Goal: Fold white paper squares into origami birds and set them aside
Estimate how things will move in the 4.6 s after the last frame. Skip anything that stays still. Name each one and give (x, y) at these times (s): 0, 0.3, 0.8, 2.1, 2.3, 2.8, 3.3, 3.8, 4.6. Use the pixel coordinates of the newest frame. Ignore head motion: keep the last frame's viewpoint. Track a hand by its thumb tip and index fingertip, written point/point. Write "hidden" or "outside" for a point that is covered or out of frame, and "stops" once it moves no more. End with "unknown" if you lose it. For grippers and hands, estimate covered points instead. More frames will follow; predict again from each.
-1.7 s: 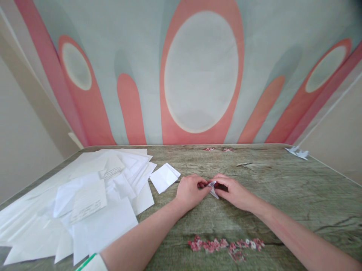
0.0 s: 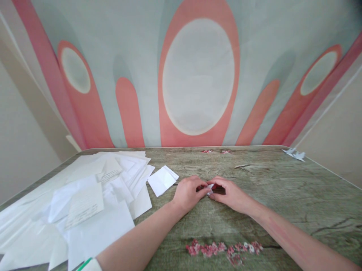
left hand: (210, 190)/(210, 189) (210, 190)/(208, 189) (207, 189)/(207, 192) (204, 191)/(206, 192) (203, 191)/(207, 190) (200, 193)/(206, 190) (207, 190)/(207, 184) (213, 196)/(215, 185) (206, 190)/(208, 189)
right hand: (211, 195)/(206, 190) (211, 196)/(207, 192) (210, 193)/(203, 189) (211, 192)/(206, 191) (211, 192)/(207, 192) (212, 191)/(208, 192) (212, 186)/(210, 191) (213, 187)/(210, 192) (213, 190)/(207, 189)

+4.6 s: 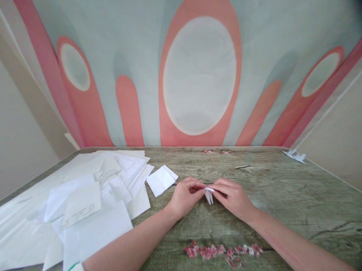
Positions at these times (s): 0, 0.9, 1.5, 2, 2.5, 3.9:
left hand: (206, 191)/(208, 189) (202, 199)/(202, 200) (203, 208)/(207, 204) (202, 214)/(208, 203) (206, 220)/(214, 216) (197, 207)/(206, 209)
right hand: (213, 191)/(207, 190) (210, 196)/(212, 198) (212, 198)/(210, 200) (214, 197)/(208, 198) (214, 196)/(211, 201) (214, 201)/(207, 199)

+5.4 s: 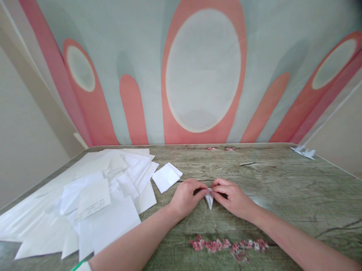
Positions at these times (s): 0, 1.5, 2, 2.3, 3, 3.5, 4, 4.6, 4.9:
left hand: (208, 192)/(210, 194) (209, 196)/(210, 196) (205, 195)/(210, 196) (208, 197)/(211, 193) (211, 199)/(210, 193) (207, 222)/(213, 204) (211, 225)/(211, 202) (212, 226)/(211, 205) (209, 226)/(212, 209)

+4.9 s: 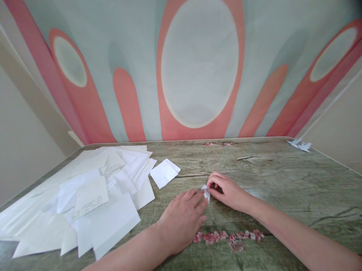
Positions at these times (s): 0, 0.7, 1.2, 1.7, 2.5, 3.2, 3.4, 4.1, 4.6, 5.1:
left hand: (207, 219)/(210, 202) (210, 215)/(213, 197) (200, 200)/(203, 200) (206, 210)/(212, 194) (211, 231)/(214, 203) (214, 232)/(211, 204) (214, 228)/(210, 200) (215, 231)/(210, 200) (199, 214)/(208, 202) (201, 226)/(209, 207)
right hand: (210, 190)/(210, 190) (209, 189)/(210, 190) (209, 191)/(209, 190) (215, 191)/(207, 191) (219, 190)/(207, 194) (218, 187)/(206, 191) (216, 188)/(205, 189) (207, 194)/(206, 188) (209, 211)/(205, 187) (209, 196)/(208, 191)

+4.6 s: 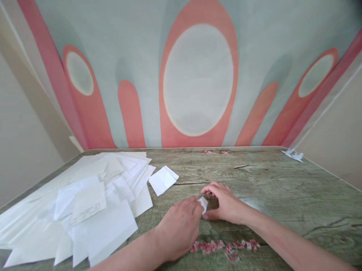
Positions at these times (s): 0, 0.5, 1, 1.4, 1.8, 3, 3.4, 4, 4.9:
small folded white origami paper: (203, 204) (202, 204) (202, 205) (201, 200) (203, 190) (206, 185) (206, 185) (208, 188) (205, 186)
left hand: (197, 222)/(206, 210) (198, 235)/(207, 215) (202, 233)/(204, 215) (196, 206)/(197, 196) (203, 189)/(200, 195) (206, 182)/(204, 187) (205, 180)/(203, 186) (208, 186)/(206, 189) (204, 181)/(202, 183)
right hand: (206, 219)/(203, 195) (207, 204)/(206, 200) (205, 204)/(208, 204) (205, 196)/(208, 200) (209, 187)/(211, 191) (206, 190)/(210, 199) (212, 182)/(210, 191) (208, 187)/(210, 192) (212, 183)/(209, 181)

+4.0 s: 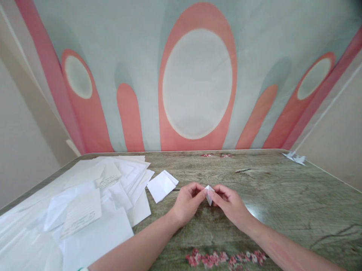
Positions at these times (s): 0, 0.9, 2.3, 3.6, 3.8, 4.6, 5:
left hand: (209, 192)/(207, 195) (205, 187)/(203, 189) (209, 192)/(210, 185) (210, 194)/(207, 187) (209, 191)/(208, 193) (210, 193)/(204, 188) (207, 190)/(206, 189)
right hand: (209, 193)/(211, 199) (213, 189)/(210, 187) (213, 192)/(207, 189) (212, 189)/(211, 193) (213, 189)/(212, 194) (211, 190)/(210, 192) (210, 192)/(208, 192)

